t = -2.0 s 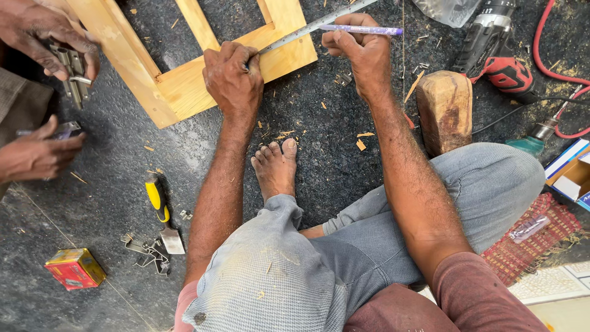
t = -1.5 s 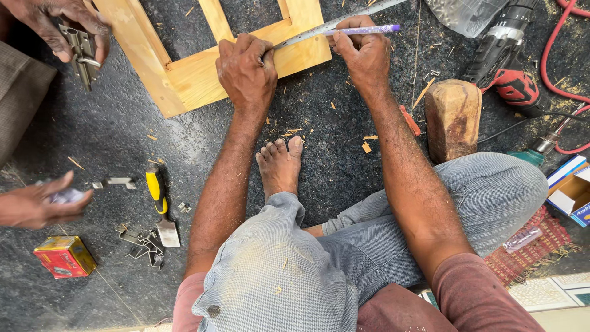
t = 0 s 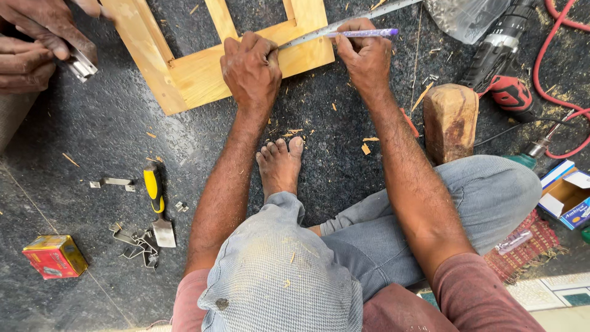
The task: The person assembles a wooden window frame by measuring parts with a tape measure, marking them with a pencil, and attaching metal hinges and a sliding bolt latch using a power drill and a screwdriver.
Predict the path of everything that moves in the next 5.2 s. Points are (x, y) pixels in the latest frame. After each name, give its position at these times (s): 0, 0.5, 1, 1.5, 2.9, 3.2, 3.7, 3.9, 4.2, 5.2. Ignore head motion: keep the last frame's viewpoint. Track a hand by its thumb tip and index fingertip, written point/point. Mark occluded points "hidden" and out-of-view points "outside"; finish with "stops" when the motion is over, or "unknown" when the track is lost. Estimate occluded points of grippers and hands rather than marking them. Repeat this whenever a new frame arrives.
blue tape measure: (269, 55) (263, 54) (263, 54) (263, 52) (223, 135) (234, 147) (274, 148) stops
purple pen: (363, 33) (366, 44) (365, 41) (369, 42) (356, 138) stops
red and black cordless drill: (499, 66) (499, 66) (499, 66) (499, 66) (499, 66) (499, 66) (499, 66) (499, 66) (499, 66) outside
left hand: (274, 47)/(271, 52) (274, 46)/(271, 46) (273, 46)/(271, 47) (275, 42)/(271, 44) (235, 123)/(216, 112) (247, 137)/(235, 130) (310, 133)/(307, 121) (327, 139)/(328, 129) (332, 129)/(334, 122) (341, 123)/(339, 120)
right hand: (342, 35)/(342, 34) (343, 44)/(344, 41) (346, 41)/(347, 40) (350, 44)/(350, 43) (344, 107)/(346, 101) (419, 48)/(418, 42) (341, 103)/(340, 96) (329, 133)/(330, 116) (433, 111)/(422, 93) (584, 142)/outside

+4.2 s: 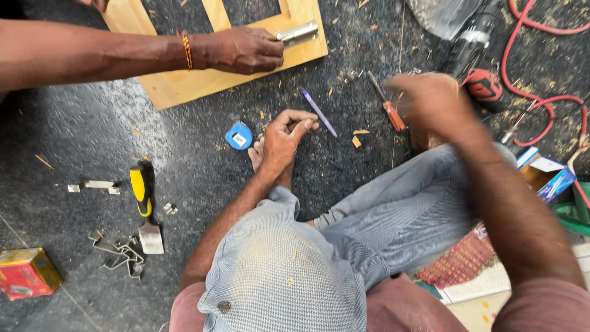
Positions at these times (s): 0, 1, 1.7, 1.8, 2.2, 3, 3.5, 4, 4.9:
red and black cordless drill: (472, 61) (567, 85) (419, 169) (411, 165) (408, 166) (381, 81) (360, 47) (347, 43) (370, 39)
small metal screw: hidden hidden (330, 94) (324, 101) (322, 106) (345, 48) (342, 45) (341, 46) (327, 45)
left hand: (309, 124)/(311, 118) (317, 118)/(315, 115) (306, 92)/(316, 92) (305, 95)/(317, 96) (312, 99)/(320, 102) (348, 65)/(357, 50) (352, 66)/(353, 48) (353, 68)/(353, 50) (433, 67)/(408, 7)
right hand: (403, 104)/(392, 88) (535, 128)/(569, 86) (405, 199)/(400, 163) (399, 199)/(390, 169) (397, 198)/(396, 168) (410, 138)/(412, 99) (401, 112)/(398, 95) (398, 106)/(392, 78) (416, 86)/(408, 62)

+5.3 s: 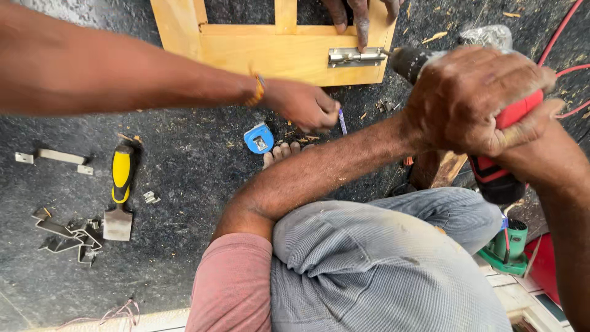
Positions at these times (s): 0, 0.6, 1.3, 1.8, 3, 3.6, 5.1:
red and black cordless drill: (475, 101) (479, 95) (482, 90) outside (553, 169) (492, 193) (446, 161)
small metal screw: hidden hidden hidden hidden hidden (430, 105) (365, 78)
left hand: (556, 125)/(550, 82) (545, 101)/(536, 65) (548, 112)/(538, 62) (457, 128)/(456, 121) (447, 118)/(455, 105) (408, 93)/(421, 93) (362, 87)/(370, 75)
right hand: (469, 126)/(470, 119) (473, 114)/(472, 104) (467, 124)/(475, 92) (527, 155)/(549, 126) (521, 190)/(514, 166) (462, 216)/(458, 179) (417, 189)/(425, 146)

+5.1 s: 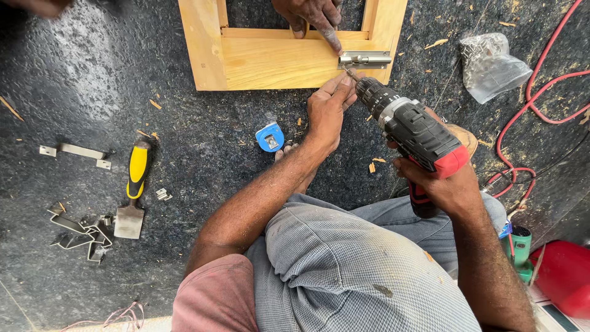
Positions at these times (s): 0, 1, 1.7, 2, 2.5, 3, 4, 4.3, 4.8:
red and black cordless drill: (419, 136) (427, 121) (423, 126) (427, 126) (425, 121) outside (570, 151) (565, 151) (538, 145)
small metal screw: (347, 69) (329, 77) (329, 77) (329, 77) hidden hidden hidden hidden hidden
left hand: (345, 79)/(353, 71) (488, 142)/(471, 88) (468, 142)/(455, 101) (469, 137)/(455, 100) (474, 133)/(456, 94) (439, 75)/(438, 70) (433, 114)/(430, 111) (418, 101)/(419, 99) (429, 67)/(429, 66)
right hand: (394, 166)/(401, 124) (415, 140)/(414, 126) (416, 154)/(423, 132) (420, 148)/(425, 131) (425, 137)/(435, 120) (556, 167)/(576, 122) (536, 164)/(536, 143) (527, 161)/(527, 148) (506, 166)/(507, 137)

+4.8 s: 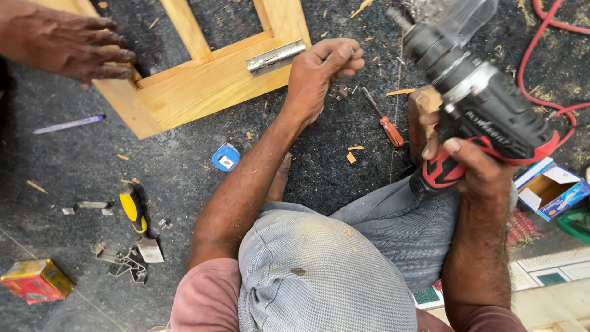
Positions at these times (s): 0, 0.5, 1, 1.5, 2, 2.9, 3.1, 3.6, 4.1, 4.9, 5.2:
red and black cordless drill: (489, 111) (436, 118) (422, 139) (402, 127) (401, 122) (398, 101) (395, 94) (386, 87) (470, 61) (534, 163) (439, 182)
small metal screw: hidden (328, 51) (327, 67) (332, 61) (335, 57) (276, 73) (276, 73) (276, 73) hidden hidden hidden
left hand: (350, 51)/(358, 47) (312, 40)/(330, 47) (320, 63)/(333, 73) (329, 71)/(342, 63) (335, 70)/(344, 57) (432, 118)/(411, 80) (423, 100)/(406, 75) (403, 88)/(389, 67) (344, 52)/(348, 40) (389, 65)/(395, 58) (313, 84)/(325, 78)
right hand: (451, 146)/(454, 108) (411, 154)/(407, 124) (402, 166)/(413, 115) (383, 161)/(400, 106) (381, 159)/(405, 100) (422, 122)/(425, 105) (418, 113)/(419, 103) (411, 104)/(427, 92) (430, 136)/(425, 56) (479, 188)/(499, 157) (407, 209)/(416, 168)

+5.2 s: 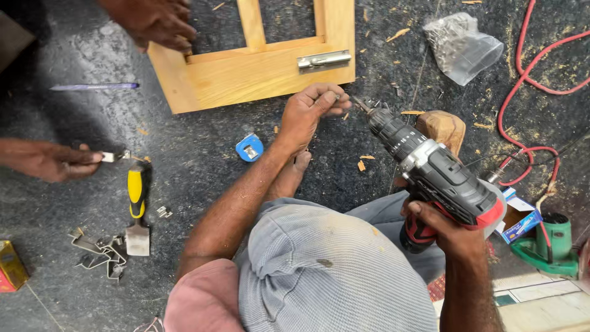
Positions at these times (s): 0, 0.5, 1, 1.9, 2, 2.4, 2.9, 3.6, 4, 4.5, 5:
red and black cordless drill: (442, 180) (409, 179) (359, 119) (348, 93) (349, 92) (350, 94) (348, 93) (364, 92) (364, 83) (363, 82) (351, 80)
small metal screw: (350, 97) (324, 107) (307, 67) (303, 69) (301, 69) (300, 68) (300, 69) hidden hidden hidden hidden
left hand: (332, 92)/(341, 90) (315, 101)/(322, 94) (303, 80)/(315, 70) (311, 84)/(317, 71) (310, 85)/(316, 71) (310, 85)/(316, 71) (311, 85)/(317, 71) (380, 82)/(361, 73) (368, 73)/(354, 64) (369, 67)/(354, 57) (359, 67)/(345, 45)
right hand: (414, 204)/(422, 169) (387, 207)/(404, 157) (345, 157)/(343, 108) (342, 134)/(333, 103) (342, 135)/(334, 103) (341, 135)/(334, 104) (340, 135)/(333, 102) (395, 110)/(385, 93) (420, 85)/(412, 78) (414, 72)/(412, 71) (377, 94)/(386, 83)

